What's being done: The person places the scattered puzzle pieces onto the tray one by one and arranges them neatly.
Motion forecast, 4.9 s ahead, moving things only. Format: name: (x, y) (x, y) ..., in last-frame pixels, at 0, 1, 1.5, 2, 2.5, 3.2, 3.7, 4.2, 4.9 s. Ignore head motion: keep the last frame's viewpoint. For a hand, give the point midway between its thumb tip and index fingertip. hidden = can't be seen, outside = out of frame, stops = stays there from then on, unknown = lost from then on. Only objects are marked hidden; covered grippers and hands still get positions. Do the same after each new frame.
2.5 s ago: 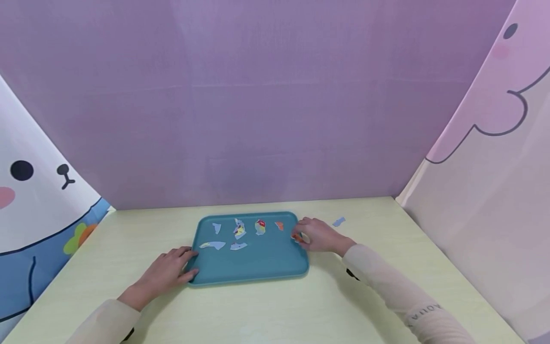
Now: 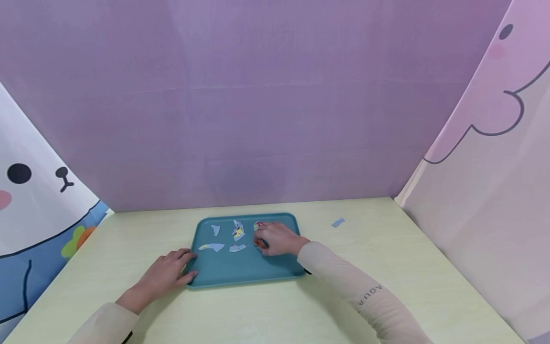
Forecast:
right hand: (255, 248) (264, 242) (284, 236) (307, 230) (325, 227) (334, 225) stops

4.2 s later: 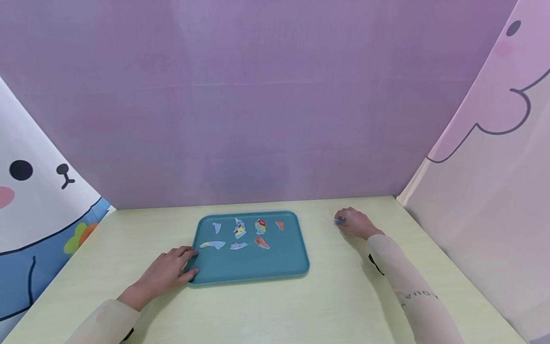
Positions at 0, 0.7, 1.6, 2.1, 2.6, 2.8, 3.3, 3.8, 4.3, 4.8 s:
light blue puzzle piece: (339, 221) (339, 222) (338, 222) (338, 222) (336, 223) (332, 224) (315, 230) (298, 235) (285, 239) (281, 240)
right hand: (337, 225) (336, 225) (336, 225) (336, 225) (333, 224) (328, 225) (312, 231) (295, 236) (281, 240) (277, 240)

